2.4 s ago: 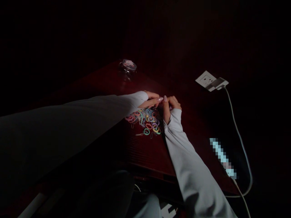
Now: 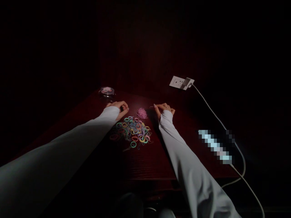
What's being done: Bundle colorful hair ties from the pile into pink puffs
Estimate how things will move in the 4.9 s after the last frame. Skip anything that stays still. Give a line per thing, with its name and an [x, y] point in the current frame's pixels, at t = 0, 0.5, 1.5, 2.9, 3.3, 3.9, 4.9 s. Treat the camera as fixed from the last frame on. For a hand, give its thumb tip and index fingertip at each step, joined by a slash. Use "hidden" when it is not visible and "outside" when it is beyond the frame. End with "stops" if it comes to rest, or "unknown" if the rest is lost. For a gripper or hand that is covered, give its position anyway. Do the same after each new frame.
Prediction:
left hand: [128, 110]/[127, 110] [133, 110]/[134, 114] [137, 110]/[139, 119] [135, 122]/[144, 113] [134, 121]/[142, 112] [135, 119]/[140, 107] [134, 120]/[142, 109]
right hand: [153, 102]/[152, 108] [143, 108]/[145, 113] [136, 119]/[146, 127] [140, 114]/[146, 126] [137, 119]/[140, 122] [138, 122]/[138, 119] [139, 127]/[138, 125]

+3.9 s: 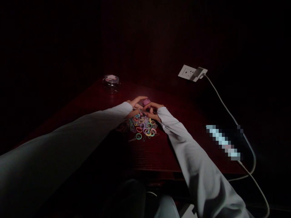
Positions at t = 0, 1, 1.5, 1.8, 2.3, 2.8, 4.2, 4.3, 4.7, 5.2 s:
left hand: [141, 110]/[146, 97] [140, 111]/[148, 100] [141, 114]/[149, 102] [143, 106]/[147, 106] [141, 105]/[142, 107] [140, 105]/[139, 106] [140, 109]/[139, 109] [141, 110]/[137, 110] stops
right hand: [143, 113]/[143, 111] [144, 119]/[143, 117] [144, 115]/[146, 114] [144, 111]/[148, 110] [148, 104]/[151, 109] [143, 112]/[145, 117] [159, 101]/[166, 110] [155, 104]/[161, 114] [153, 124]/[154, 120] [150, 124]/[152, 123]

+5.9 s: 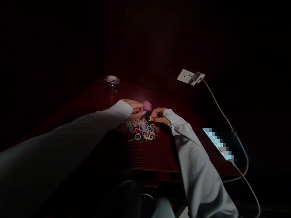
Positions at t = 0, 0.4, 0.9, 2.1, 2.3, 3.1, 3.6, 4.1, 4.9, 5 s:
yellow hair tie: [150, 119] [153, 126] hidden [142, 123] stops
left hand: [144, 111]/[138, 113] [145, 111]/[137, 114] [144, 112]/[137, 115] [145, 114]/[143, 117] [145, 113]/[142, 115] [145, 113]/[143, 114] [143, 109]/[139, 110] stops
right hand: [149, 121]/[151, 120] [151, 127]/[157, 128] [150, 122]/[158, 128] [149, 104]/[150, 117] [149, 106]/[150, 117] [144, 111]/[149, 116] [160, 101]/[162, 108] [162, 105]/[165, 111] [142, 120]/[143, 119] [141, 121]/[143, 119]

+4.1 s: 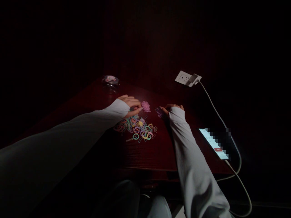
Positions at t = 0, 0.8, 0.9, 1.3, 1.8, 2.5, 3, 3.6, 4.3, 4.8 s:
right hand: [160, 106]/[163, 111] [140, 120]/[141, 119] [139, 121]/[141, 119] [139, 122]/[141, 120] [141, 117]/[144, 116] [144, 113]/[144, 115] [147, 108]/[149, 112] [161, 107]/[164, 110] [150, 122]/[149, 120] [149, 122]/[149, 120]

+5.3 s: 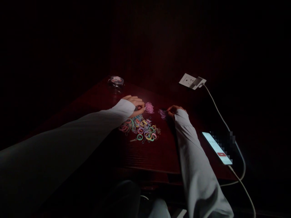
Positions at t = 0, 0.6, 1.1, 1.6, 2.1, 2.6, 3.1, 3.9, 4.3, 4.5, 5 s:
yellow hair tie: [154, 127] [154, 127] [155, 127] [154, 120] [153, 124] [154, 123] [152, 125] stops
left hand: [143, 108]/[140, 110] [143, 108]/[139, 111] [143, 109]/[139, 111] [143, 108]/[139, 111] [142, 109]/[138, 111] [142, 109]/[139, 112] [142, 109]/[138, 112] [146, 117]/[145, 118] [147, 116]/[145, 118] [147, 116]/[146, 117] [145, 114]/[144, 115]

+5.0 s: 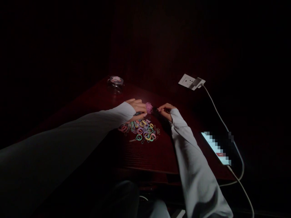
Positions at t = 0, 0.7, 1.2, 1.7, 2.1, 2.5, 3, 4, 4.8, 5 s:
left hand: [145, 114]/[144, 115] [144, 115]/[144, 117] [144, 115]/[144, 117] [145, 116]/[144, 117] [148, 121]/[147, 119] [148, 121]/[147, 120] [147, 119]/[145, 120] [146, 118]/[142, 119] stops
right hand: [156, 110]/[157, 112] [147, 127]/[149, 127] [146, 128]/[148, 126] [147, 125]/[148, 125] [148, 123]/[149, 123] [148, 122]/[150, 122] [148, 121]/[150, 122] [182, 95]/[181, 97] [162, 101]/[159, 107] [143, 116]/[145, 114]

